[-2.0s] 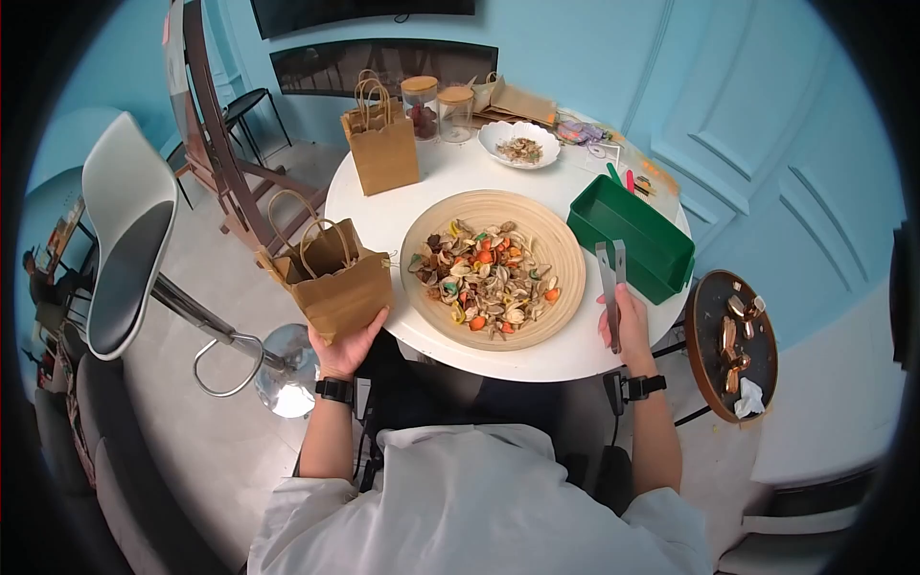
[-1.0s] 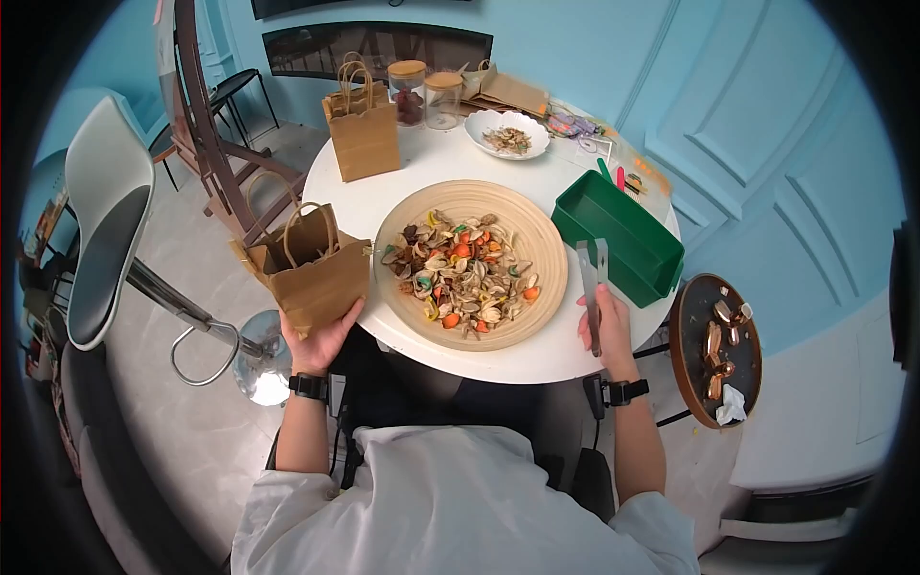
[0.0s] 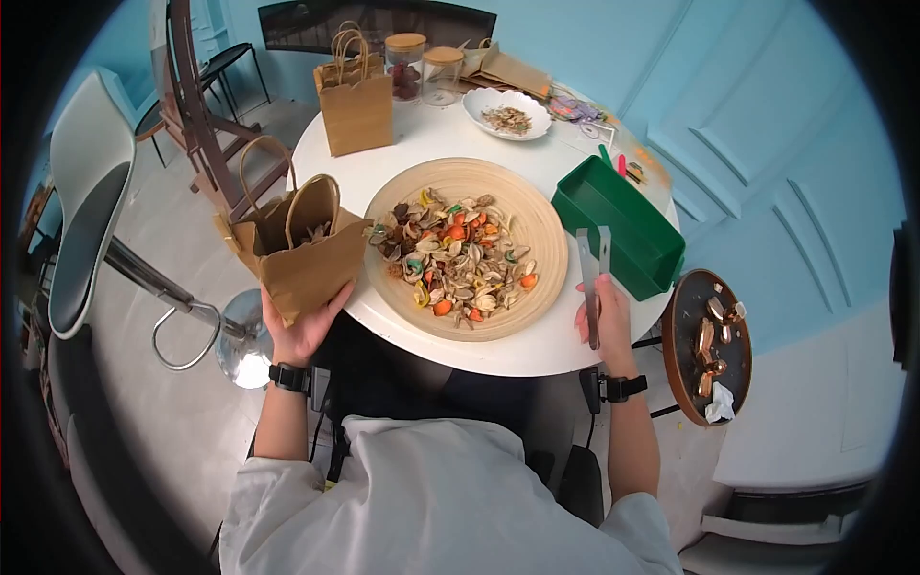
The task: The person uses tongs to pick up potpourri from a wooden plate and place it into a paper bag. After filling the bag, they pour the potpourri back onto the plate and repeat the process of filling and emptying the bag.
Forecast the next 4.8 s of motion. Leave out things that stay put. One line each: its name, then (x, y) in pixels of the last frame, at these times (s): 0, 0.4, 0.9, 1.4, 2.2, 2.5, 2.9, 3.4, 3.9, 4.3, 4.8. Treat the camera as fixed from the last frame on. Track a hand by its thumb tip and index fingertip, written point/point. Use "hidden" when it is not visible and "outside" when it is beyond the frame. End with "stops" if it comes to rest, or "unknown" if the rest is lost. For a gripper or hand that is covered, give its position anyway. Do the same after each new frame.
brown paper bag with clips: (299, 254) (291, 260) (299, 269) (335, 326) (347, 293) (347, 302) (276, 309) (316, 320) (337, 318) (354, 311) (360, 302)
metal tongs: (592, 283) (592, 284) (586, 252) (521, 188) (521, 222) (481, 212) (566, 237) (575, 262) (491, 254) (507, 238) (480, 207)
left hand: (258, 280)/(304, 247) (247, 293)/(294, 256) (253, 292)/(308, 264) (276, 317)/(315, 311) (287, 292)/(320, 260) (282, 298)/(324, 270) (276, 275)/(329, 265) (277, 354)/(318, 316) (275, 326)/(311, 309) (269, 318)/(306, 292) (275, 324)/(311, 303)
right hand: (606, 274)/(580, 290) (602, 277)/(577, 293) (586, 269)/(590, 256) (534, 197)/(533, 177) (526, 248)/(524, 216) (477, 252)/(472, 199) (574, 244)/(581, 233) (575, 255)/(607, 284) (494, 252)/(530, 276) (513, 236)/(541, 259) (484, 205)/(519, 228)

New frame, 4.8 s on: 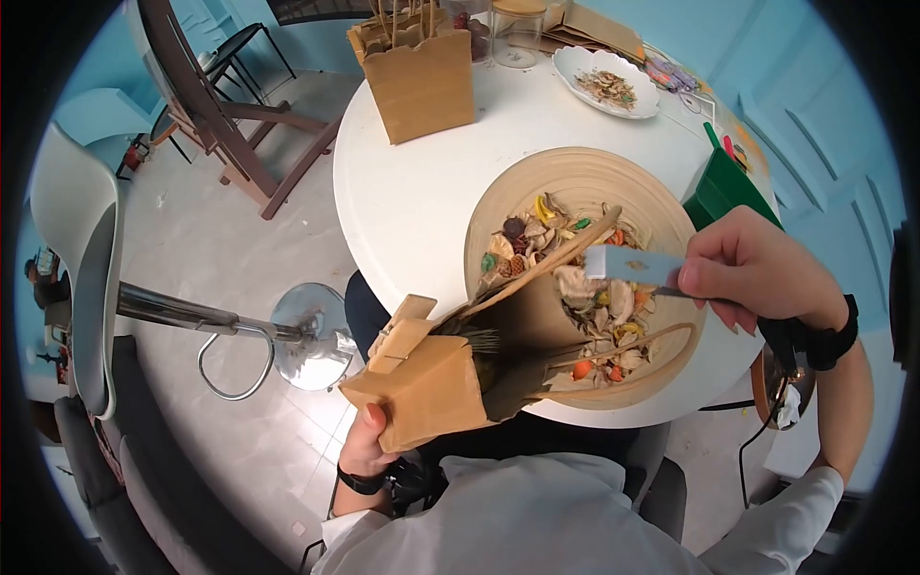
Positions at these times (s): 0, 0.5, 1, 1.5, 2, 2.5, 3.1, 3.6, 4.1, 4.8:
metal tongs: (664, 270) (616, 303) (712, 276) (619, 269) (647, 258) (606, 253) (635, 250) (609, 326) (701, 218) (622, 249)
left hand: (359, 414)/(397, 360) (351, 403)/(395, 365) (344, 410)/(388, 377) (345, 405)/(390, 377) (360, 415)/(395, 367) (350, 407)/(392, 373) (359, 409)/(401, 369) (368, 408)/(404, 366) (358, 409)/(396, 368) unknown
right hand: (675, 273)/(712, 309) (640, 323)/(662, 268) (714, 257)/(754, 294) (622, 255)/(672, 286) (648, 243)/(707, 285) (603, 239)/(665, 279) (639, 240)/(685, 280) (640, 303)/(712, 303) (699, 198)/(753, 241) (621, 237)/(678, 263)

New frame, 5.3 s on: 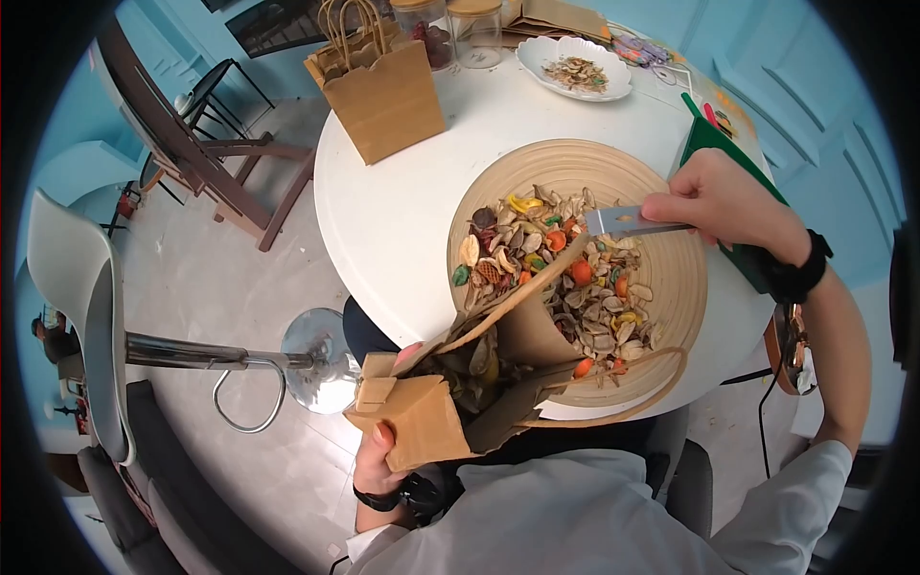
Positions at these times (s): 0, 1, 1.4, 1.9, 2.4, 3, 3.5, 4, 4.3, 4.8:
brown paper bag with clips: (463, 382) (462, 384) (461, 385) (462, 382) (449, 382) (341, 407) (391, 428) (385, 439) (403, 453) (470, 428)
metal tongs: (643, 220) (654, 248) (599, 264) (636, 238) (576, 317) (697, 233) (724, 251) (744, 284) (728, 304) (731, 321)
left hand: (369, 428)/(399, 380) (374, 431)/(414, 386) (369, 427)/(405, 377) (373, 429)/(403, 378) (362, 422)/(397, 380) (325, 377)/(397, 336) (344, 380)/(389, 338) (370, 397)/(410, 349) (361, 402)/(408, 360) (390, 397)/(470, 359)
right hand: (643, 209)/(704, 235) (655, 235)/(720, 262) (603, 258)/(668, 276) (640, 236)/(703, 258) (602, 316)/(700, 283) (696, 230)/(755, 249) (747, 249)/(753, 274) (753, 305)/(756, 303) (727, 315)/(744, 313) (726, 322)/(747, 306)

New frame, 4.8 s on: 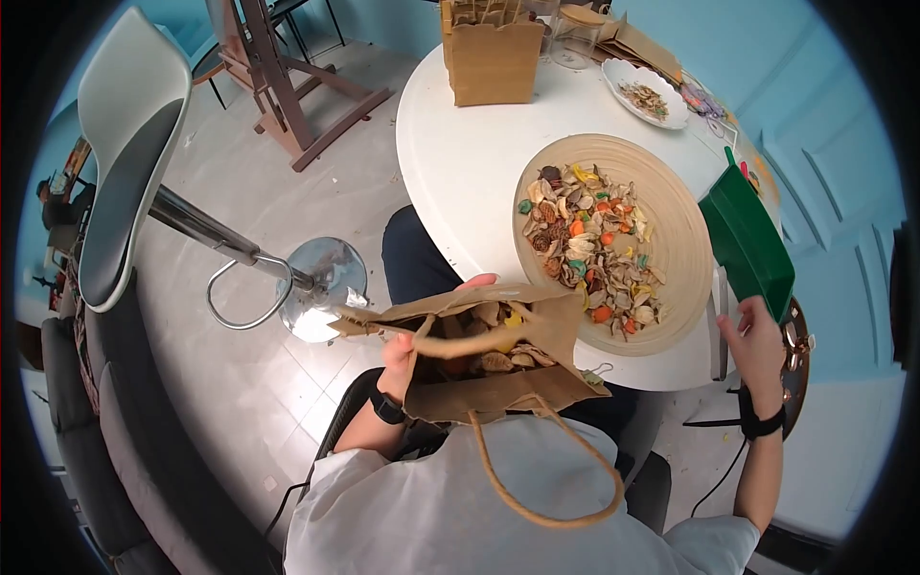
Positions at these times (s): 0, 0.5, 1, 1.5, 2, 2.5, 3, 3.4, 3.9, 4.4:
brown paper bag with clips: (486, 352) (489, 330) (514, 307) (800, 174) (795, 265) (792, 270) (787, 274) (788, 276) stops
left hand: (425, 298)/(497, 296) (423, 314)/(477, 298) (422, 333)/(510, 310) (449, 347)/(526, 313) (438, 333)/(509, 306) (444, 327)/(510, 313) (437, 329)/(504, 319) (403, 345)/(480, 322) (382, 338)/(456, 296) (375, 250)/(440, 204)
right hand: (722, 325)/(741, 317) (583, 420)/(607, 328) (600, 371)/(653, 373) (838, 166)/(833, 209) (833, 242)/(829, 289) (804, 269)/(808, 303) (785, 299)/(785, 327) (789, 298)/(787, 323) (767, 339)/(773, 364) (754, 332)/(763, 353)

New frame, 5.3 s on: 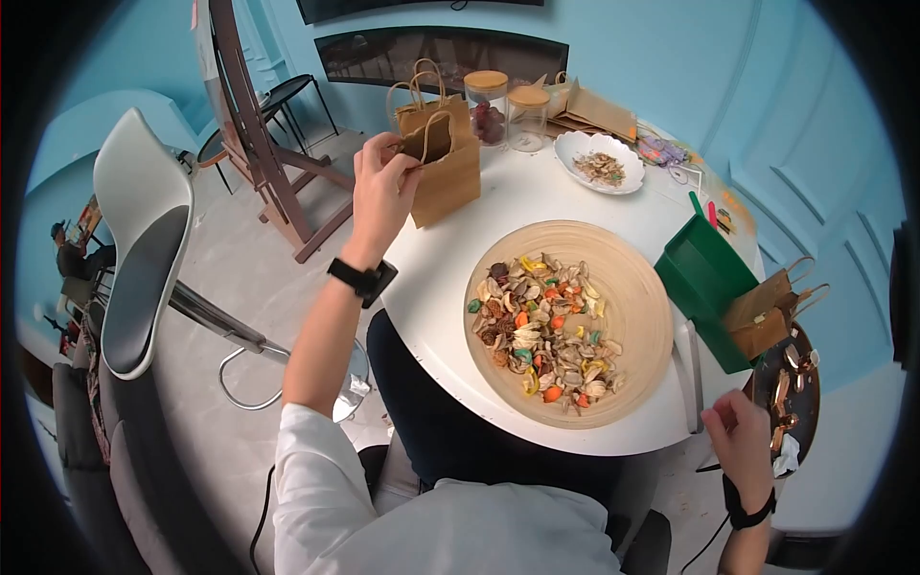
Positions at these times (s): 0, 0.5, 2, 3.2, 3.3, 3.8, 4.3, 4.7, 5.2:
brown paper bag with clothespin: (443, 172) (414, 263) (434, 412) (417, 407) (425, 415) (431, 411) (430, 412) (432, 424) (442, 442)
metal tongs: (690, 374) (690, 374) (690, 374) (690, 374) (690, 374) (690, 374) (688, 373) (695, 371) (652, 398)
left hand: (417, 173)/(415, 167) (389, 305)/(386, 302) (358, 415)/(405, 347) (347, 409)/(393, 378) (347, 408)/(394, 378) (346, 409)/(395, 379) (339, 411)/(393, 387) (341, 420)/(378, 399) (353, 415)/(416, 394)
right hand: (710, 415)/(722, 416) (502, 311)/(476, 280) (447, 456)/(427, 373) (450, 408)/(456, 382) (480, 387)/(479, 372) (695, 365)/(703, 334) (683, 381)/(700, 357) (711, 394)/(716, 373) (657, 417)/(665, 387)

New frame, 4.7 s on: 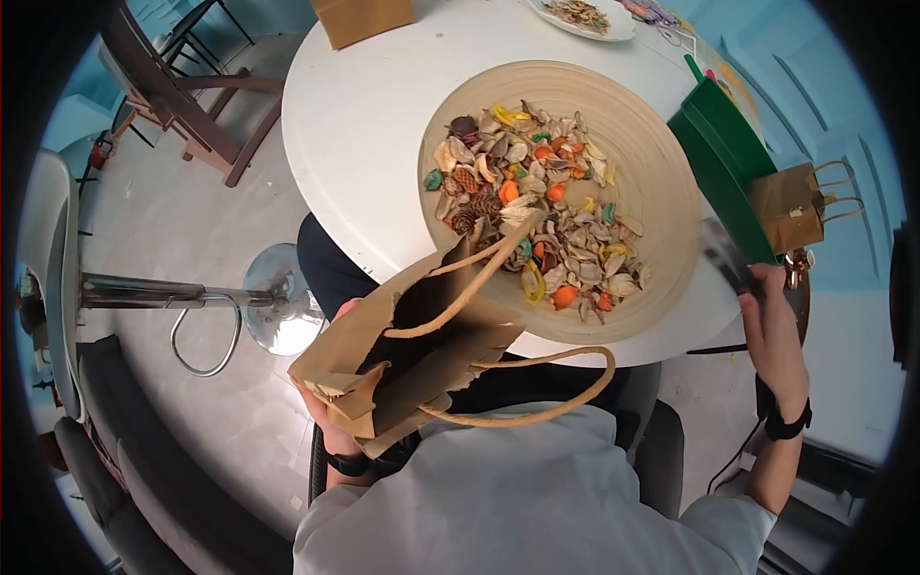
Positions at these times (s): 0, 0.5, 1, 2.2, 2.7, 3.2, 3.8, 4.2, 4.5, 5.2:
brown paper bag with clothespin: (402, 348) (420, 376) (435, 375) (402, 367) (412, 362) (421, 354) (415, 350) stops
metal tongs: (733, 266) (693, 308) (637, 355) (675, 339) (688, 303) (693, 5) (656, 44) (610, 39) (616, 45) outside
left hand: (290, 377)/(328, 334) (295, 379)/(373, 320) (305, 384)/(390, 317) (365, 429)/(363, 387) (328, 393)/(352, 348) (310, 367)/(365, 326) (303, 375)/(380, 326) (305, 374)/(378, 324) (306, 374)/(373, 331) (308, 374)/(354, 330)
right hand: (749, 296)/(754, 271) (695, 324)/(707, 286) (671, 364)/(676, 314) (690, 349)/(706, 337) (708, 312)/(721, 300) (707, 44)/(727, 51) (663, 72)/(687, 86) (625, 63)/(645, 74) (634, 69)/(652, 78) (660, 29)/(681, 45)

